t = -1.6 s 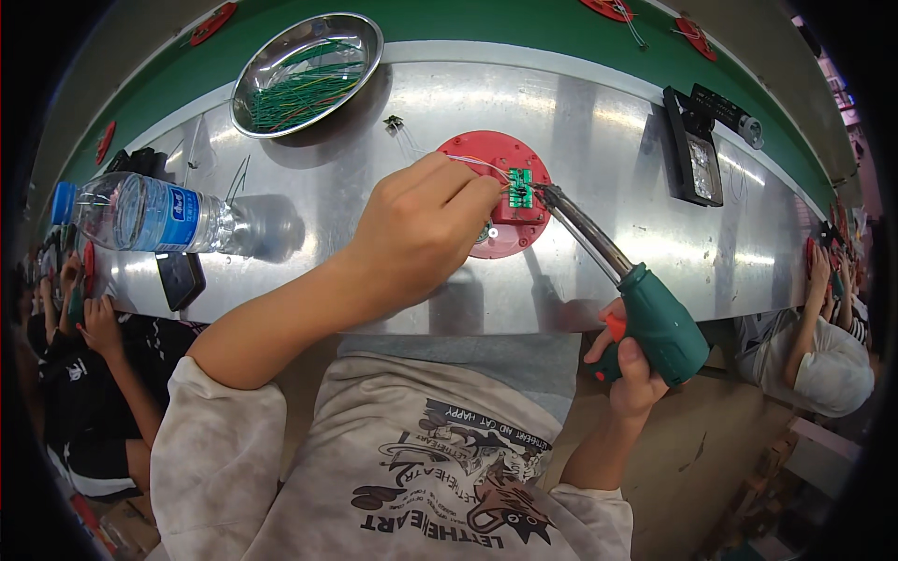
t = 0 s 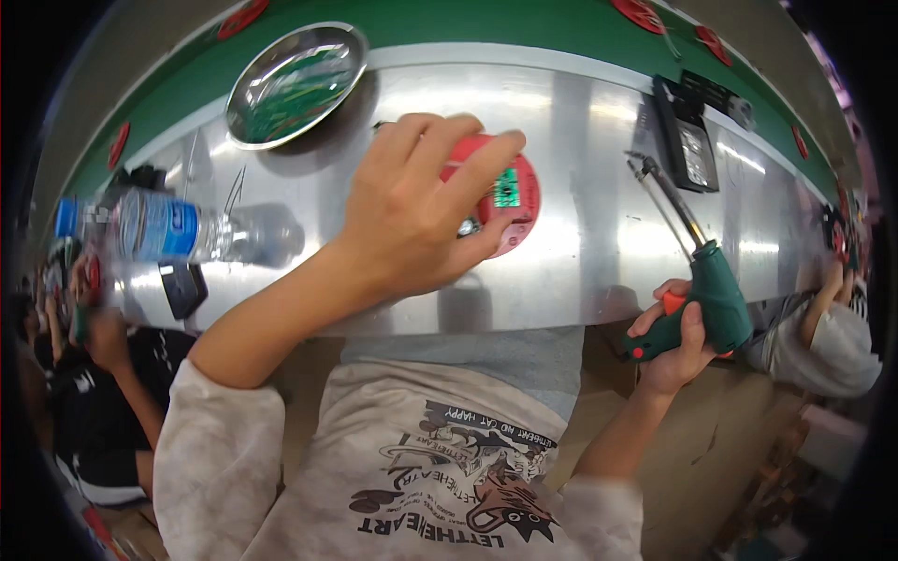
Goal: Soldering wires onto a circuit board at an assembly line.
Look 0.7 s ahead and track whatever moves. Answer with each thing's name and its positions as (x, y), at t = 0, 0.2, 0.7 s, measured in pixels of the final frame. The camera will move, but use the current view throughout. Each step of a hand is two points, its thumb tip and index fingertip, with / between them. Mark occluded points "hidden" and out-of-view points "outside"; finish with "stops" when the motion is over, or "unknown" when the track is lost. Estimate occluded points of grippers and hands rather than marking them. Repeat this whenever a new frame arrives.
red round housing with circuit board and wires: (485, 194) (529, 114) (660, 30)
green soldering gun: (710, 288) (761, 285) (743, 303)
left hand: (493, 209)/(507, 177) (522, 120)/(541, 78) (677, 38)/(669, 12)
right hand: (703, 305)/(688, 279) (753, 300)/(733, 269) (734, 301)/(724, 283)

